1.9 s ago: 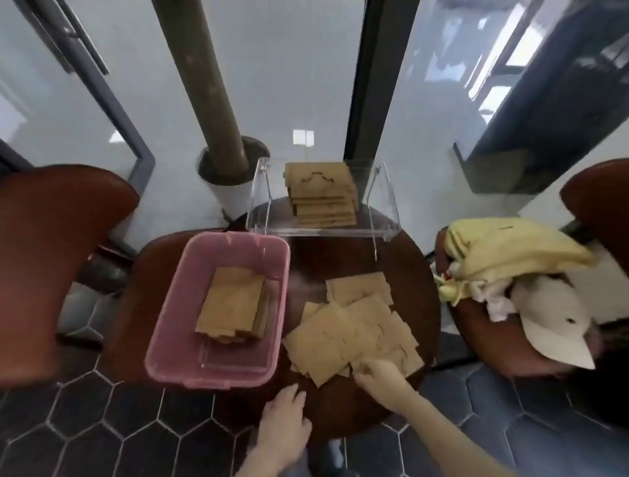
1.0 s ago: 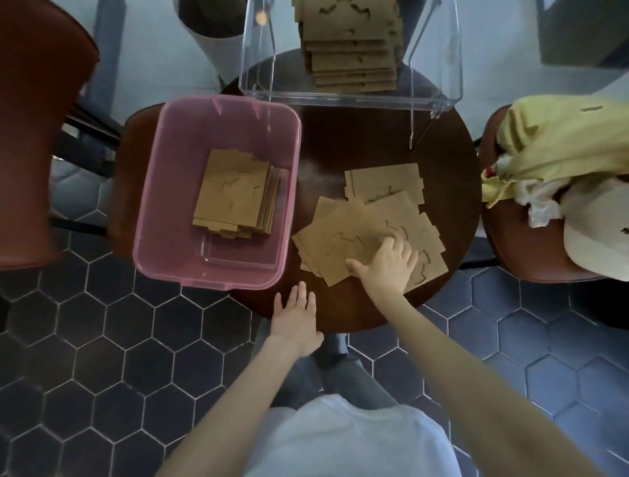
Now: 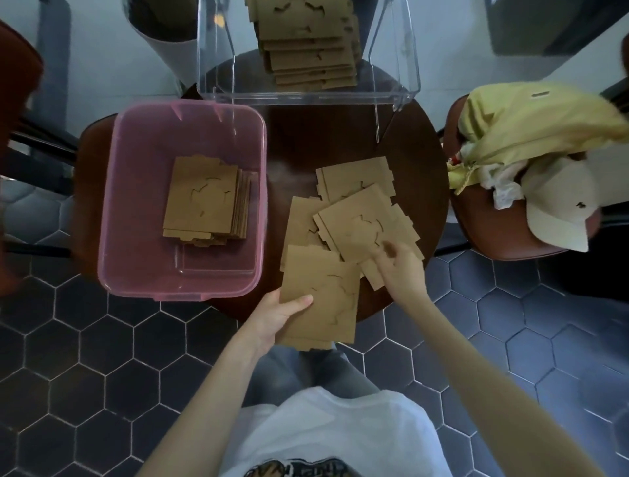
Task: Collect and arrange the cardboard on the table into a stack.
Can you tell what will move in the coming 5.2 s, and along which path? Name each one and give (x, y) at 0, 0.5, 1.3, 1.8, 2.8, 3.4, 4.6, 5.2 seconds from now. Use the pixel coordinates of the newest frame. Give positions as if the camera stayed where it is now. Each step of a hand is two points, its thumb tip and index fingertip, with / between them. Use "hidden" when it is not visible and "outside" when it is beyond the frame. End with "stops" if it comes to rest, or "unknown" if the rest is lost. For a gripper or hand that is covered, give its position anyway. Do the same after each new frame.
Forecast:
brown die-cut cardboard sheet: (319, 297) (303, 307) hidden hidden hidden hidden hidden hidden
brown die-cut cardboard sheet: (359, 224) (361, 223) (334, 291) (316, 305) hidden hidden hidden hidden
brown die-cut cardboard sheet: (401, 236) (401, 236) (401, 236) (394, 249) (315, 298) (301, 311) hidden hidden
brown die-cut cardboard sheet: (303, 226) (303, 226) (303, 226) (303, 226) (303, 226) (317, 228) (328, 263) (335, 262)
brown die-cut cardboard sheet: (355, 178) (355, 178) (355, 178) (355, 178) (355, 178) (355, 178) (356, 189) (375, 191)
left hand: (313, 295)/(314, 286) (300, 304)/(296, 295) (332, 300)/(324, 288) (315, 309)/(308, 299) (313, 301)/(302, 293) (303, 313)/(294, 307) (318, 289)/(307, 281) (318, 282)/(317, 274)
right hand: (372, 248)/(383, 241) (364, 240)/(407, 226) (368, 274)/(387, 259) (383, 271)/(434, 250) (345, 261)/(358, 244) (338, 233)/(357, 210) (356, 215)/(401, 200) (413, 212)/(422, 207)

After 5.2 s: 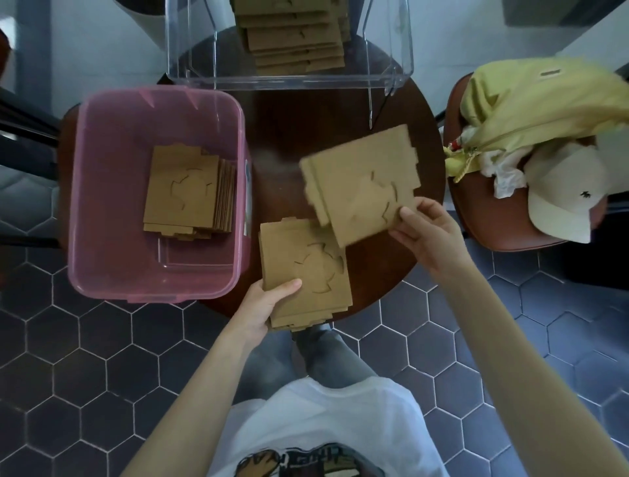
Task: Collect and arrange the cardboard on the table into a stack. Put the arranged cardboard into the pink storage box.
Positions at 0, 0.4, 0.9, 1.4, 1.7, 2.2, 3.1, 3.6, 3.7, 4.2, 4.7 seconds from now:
brown die-cut cardboard sheet: (362, 185) (333, 272) (337, 268) (323, 256) (331, 249) (327, 258) (187, 175) (174, 190) (173, 189) (167, 182) (183, 187)
left hand: (301, 281)/(301, 271) (326, 284)/(320, 274) (322, 270)/(326, 247) (296, 266)/(288, 240) (299, 255)/(291, 228) (286, 261)/(281, 242) (146, 230)/(160, 227) (158, 226)/(172, 230) (159, 223)/(171, 223) (152, 212)/(168, 228) (101, 221)/(72, 181)
right hand: (400, 208)/(410, 203) (370, 259)/(372, 245) (355, 275)/(343, 254) (351, 264)/(359, 248) (353, 263)/(365, 239) (361, 265)/(366, 246) (194, 137)/(195, 99) (176, 159)/(180, 145) (176, 159)/(177, 145) (206, 169)/(226, 168) (223, 181)/(225, 204)

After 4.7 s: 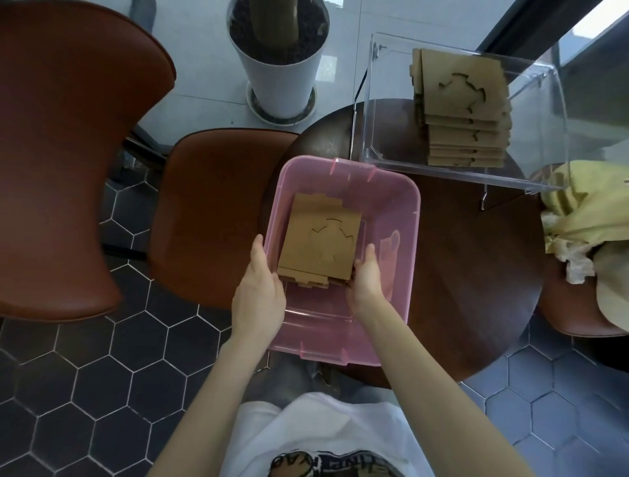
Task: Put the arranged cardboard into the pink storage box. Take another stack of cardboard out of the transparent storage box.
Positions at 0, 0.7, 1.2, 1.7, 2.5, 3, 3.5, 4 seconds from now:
stack of brown cardboard sheets: (462, 103) (462, 103) (462, 103) (462, 103) (459, 99) (464, 100) (545, 176) (485, 307)
left hand: (275, 272)/(256, 231) (273, 269)/(264, 233) (283, 259)/(264, 217) (461, 149)/(462, 101) (477, 151)/(454, 102) (482, 136)/(461, 96) (536, 137)/(511, 170) (476, 317)/(456, 288)
right hand: (368, 244)/(347, 258) (366, 239)/(342, 250) (361, 229)/(360, 232) (512, 118)/(492, 114) (532, 84)/(514, 97) (507, 80)/(505, 87) outside/(584, 172) (515, 334)/(526, 312)

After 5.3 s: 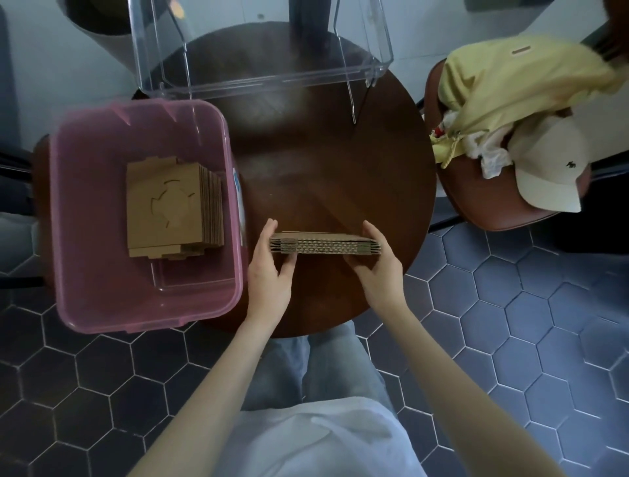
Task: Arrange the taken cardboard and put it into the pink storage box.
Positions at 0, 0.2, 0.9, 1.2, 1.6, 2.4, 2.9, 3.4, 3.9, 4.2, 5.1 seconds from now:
stack of brown cardboard sheets: (324, 244) (322, 244) (345, 206) (293, 161) (136, 174) (139, 208) (139, 203) (157, 204) (169, 201) (168, 201) (148, 205)
left hand: (294, 253)/(274, 221) (288, 253)/(274, 224) (325, 236)/(315, 233) (274, 218)/(267, 217) (135, 229)/(142, 235) (135, 245)/(153, 251) (125, 240)/(160, 253) (85, 257)/(75, 229) stops
right hand: (346, 255)/(364, 222) (347, 254)/(352, 233) (367, 185)/(362, 164) (306, 120)/(298, 89) (131, 130)/(133, 92) (141, 169)/(142, 154) (194, 190)/(182, 198) (210, 192)/(188, 216) (216, 200)/(227, 225) (208, 206)/(219, 226) (192, 250)/(193, 238)

